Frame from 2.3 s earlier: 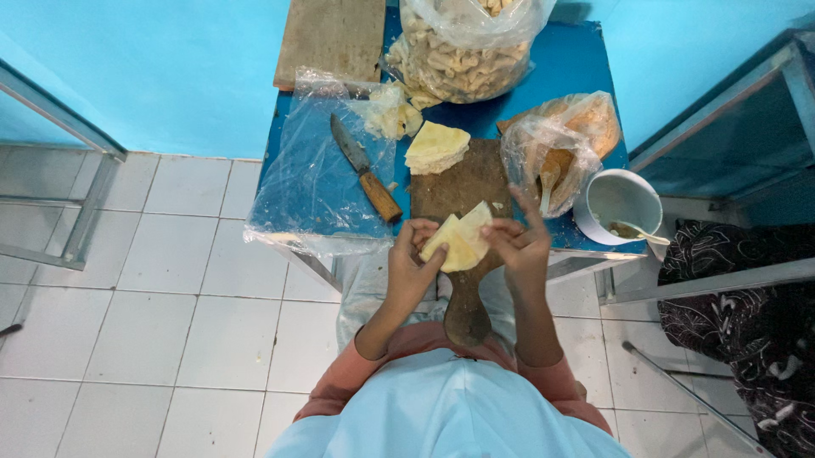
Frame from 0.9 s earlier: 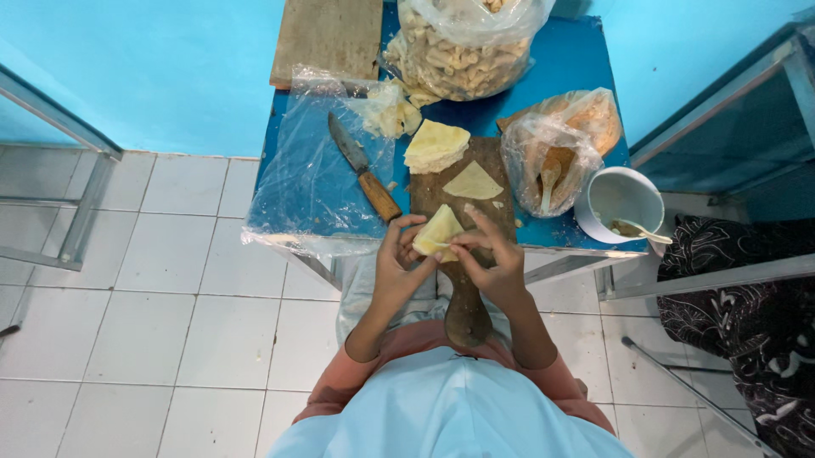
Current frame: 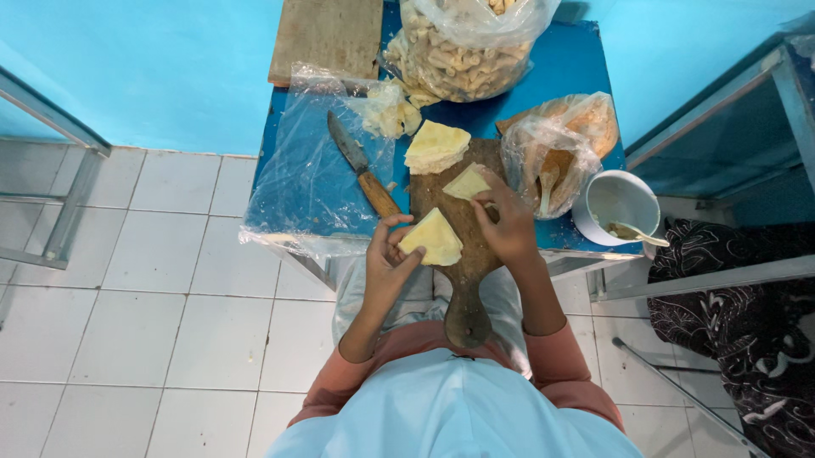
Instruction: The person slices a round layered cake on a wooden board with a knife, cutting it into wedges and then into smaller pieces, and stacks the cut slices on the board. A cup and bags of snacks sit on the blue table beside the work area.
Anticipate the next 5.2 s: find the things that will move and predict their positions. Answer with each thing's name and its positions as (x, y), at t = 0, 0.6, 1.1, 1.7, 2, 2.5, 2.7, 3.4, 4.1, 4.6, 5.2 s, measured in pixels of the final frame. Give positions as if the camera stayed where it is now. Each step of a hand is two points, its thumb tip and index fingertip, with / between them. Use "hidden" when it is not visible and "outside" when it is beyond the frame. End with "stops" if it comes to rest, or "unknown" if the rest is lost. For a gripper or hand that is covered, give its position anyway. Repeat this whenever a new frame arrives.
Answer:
small stack of wedge-shaped pastry sheets: (432, 239) (433, 235) (435, 235) (431, 242) (426, 240) (433, 238) (429, 234) (432, 244) (418, 233) stops
thin wedge-shaped pastry sheet: hidden hidden hidden (491, 193) (473, 197) (473, 206) stops
thin wedge-shaped pastry sheet: hidden hidden hidden hidden hidden hidden hidden (448, 241) (490, 226) (474, 212) (473, 224)
left hand: (422, 251)/(409, 217) (430, 259)/(413, 217) (434, 254)/(416, 216) (423, 247)/(405, 215) (419, 247)/(401, 216) (419, 246)/(405, 216) (424, 251)/(409, 215) (433, 254)/(414, 217) (416, 244)/(390, 214) (413, 244)/(386, 215) (415, 244)/(393, 217)
right hand: (473, 201)/(483, 166) (443, 258)/(457, 227) (455, 248)/(463, 218) (505, 191)/(537, 152) (478, 212)/(486, 181) (455, 252)/(468, 226) (442, 259)/(452, 237) (462, 238)/(472, 198) (493, 230)/(517, 193) (477, 225)/(485, 209) (499, 240)/(483, 225)

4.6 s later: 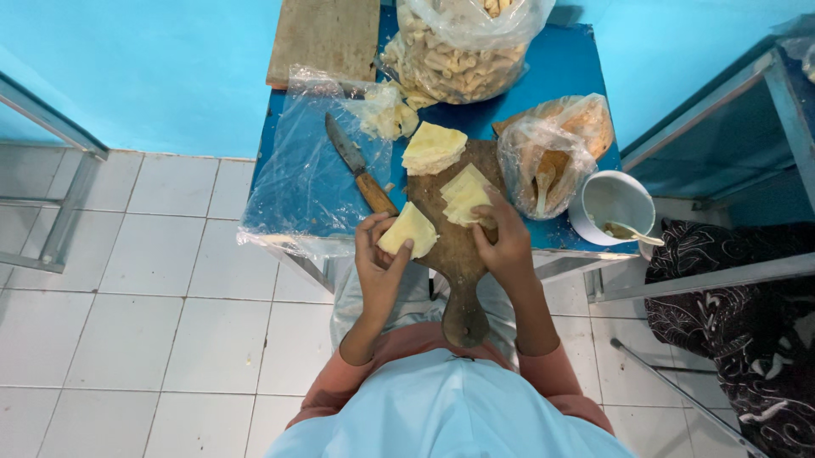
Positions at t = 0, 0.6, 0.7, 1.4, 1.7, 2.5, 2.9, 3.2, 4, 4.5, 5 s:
small stack of wedge-shaped pastry sheets: (410, 232) (415, 233) (417, 234) (420, 235) (425, 233) (428, 234) (429, 242) (429, 237) (416, 227) stops
thin wedge-shaped pastry sheet: hidden hidden hidden hidden hidden hidden (444, 238) (487, 230) (468, 251) (457, 236) (463, 245)
left hand: (409, 242)/(383, 214) (412, 243)/(390, 216) (413, 245)/(391, 216) (414, 244)/(395, 213) (417, 253)/(398, 211) (433, 255)/(411, 215) (432, 253)/(414, 216) (422, 233)/(409, 204) (466, 252)/(462, 248) (456, 253)/(451, 247) (438, 244)/(436, 241)
right hand: (474, 223)/(481, 207) (496, 239)/(479, 224) (499, 231)/(493, 206) (477, 213)/(477, 188) (451, 249)/(461, 222) (450, 248)/(463, 212) (462, 238)/(478, 197) (511, 223)/(529, 188) (482, 248)/(510, 213) (480, 250)/(504, 204) (488, 244)/(507, 208)

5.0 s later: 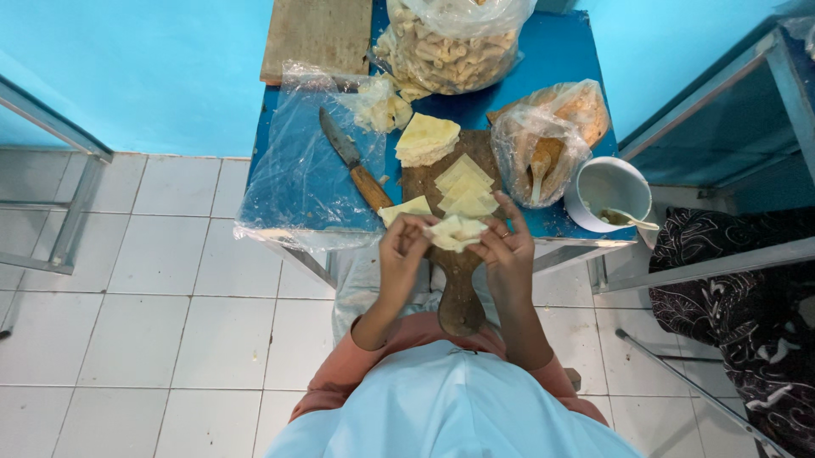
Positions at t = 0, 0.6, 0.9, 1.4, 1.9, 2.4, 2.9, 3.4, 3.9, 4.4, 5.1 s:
thin wedge-shaped pastry sheet: (456, 233) (468, 275) (474, 222) stops
thin wedge-shaped pastry sheet: hidden hidden hidden hidden (451, 251) (466, 253) (470, 238) (476, 240) stops
left hand: (431, 232)/(429, 229) (474, 285)/(472, 256) (459, 221)/(459, 215) (448, 240)/(455, 229) (453, 238)/(461, 215) (472, 272)/(471, 236) (463, 241)/(458, 228) (460, 247)/(459, 229) (468, 256)/(460, 230) (474, 338)/(469, 310) (481, 335)/(480, 300)
right hand: (482, 232)/(500, 195) (483, 272)/(491, 219) (490, 217)/(509, 181) (496, 233)/(488, 224) (453, 261)/(469, 209) (478, 261)/(503, 208) (485, 245)/(504, 202) (491, 235)/(499, 201) (504, 234)/(517, 209) (603, 217)/(723, 227) (577, 206)/(728, 227)

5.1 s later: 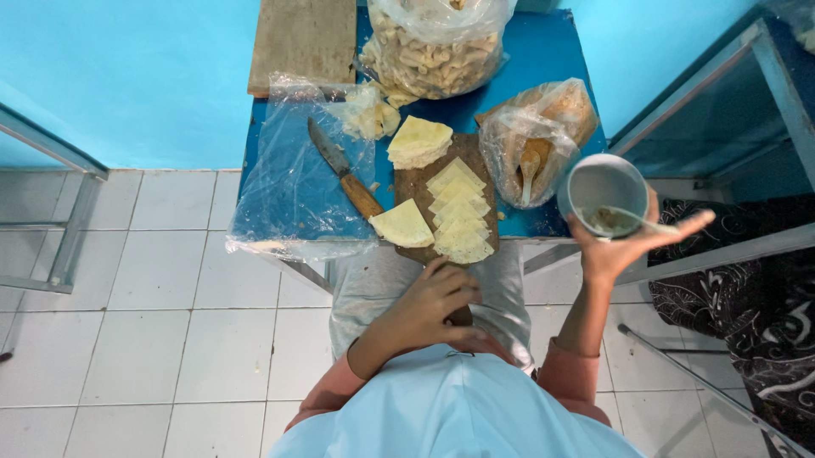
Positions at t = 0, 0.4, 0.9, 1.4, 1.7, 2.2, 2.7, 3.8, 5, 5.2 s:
light blue cup of paste: (605, 197) (485, 255) (465, 259) (429, 243) (421, 242) (426, 244) (432, 251) (406, 240) (405, 242) (396, 240)
white plastic spoon: (637, 221) (533, 257) (519, 233) (467, 210) (454, 203) (463, 209) (481, 224) (436, 200) (440, 203) (423, 199)
left hand: (478, 339)/(475, 303) (462, 277)/(465, 216) (455, 305)/(442, 215) (431, 293)/(390, 214) (420, 289)/(378, 212) (425, 293)/(385, 213) (433, 303)/(397, 226) (410, 285)/(361, 212) (413, 289)/(361, 220) (406, 285)/(348, 219)
right hand: (568, 204)/(719, 219) (471, 301)/(607, 243) (504, 240)/(563, 206) (454, 303)/(448, 259) (456, 285)/(456, 263) (439, 295)/(435, 253) (440, 296)/(431, 248) (449, 296)/(432, 258) (503, 282)/(447, 242) (572, 245)/(487, 211)

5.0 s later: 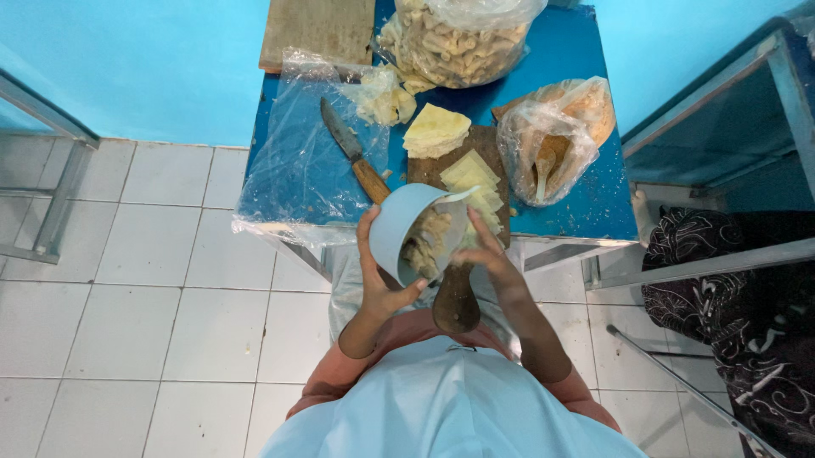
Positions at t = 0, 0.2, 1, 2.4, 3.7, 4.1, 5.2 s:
white plastic spoon: (458, 196) (441, 191) (441, 193) (453, 201) stops
right hand: (519, 280)/(462, 237) (588, 248)/(504, 207) (580, 248)/(508, 231) (483, 288)/(444, 259) (453, 291)/(454, 243) (476, 288)/(445, 262) (452, 278)/(441, 263)

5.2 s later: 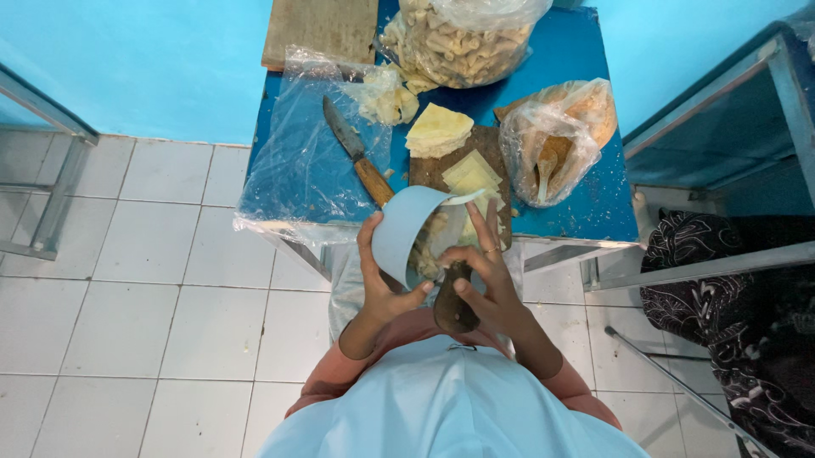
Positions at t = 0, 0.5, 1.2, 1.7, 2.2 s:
light blue cup of paste: (420, 237) (470, 250) (600, 204) stops
white plastic spoon: (462, 198) (496, 215) (626, 202) stops
left hand: (429, 283)/(376, 215) (435, 281)/(427, 211) (473, 272)/(471, 237) (471, 267)/(470, 221) (473, 264)/(469, 224)
right hand: (455, 278)/(444, 263) (443, 293)/(515, 214) (554, 213)/(678, 208) (512, 240)/(515, 206) (486, 240)/(475, 211)

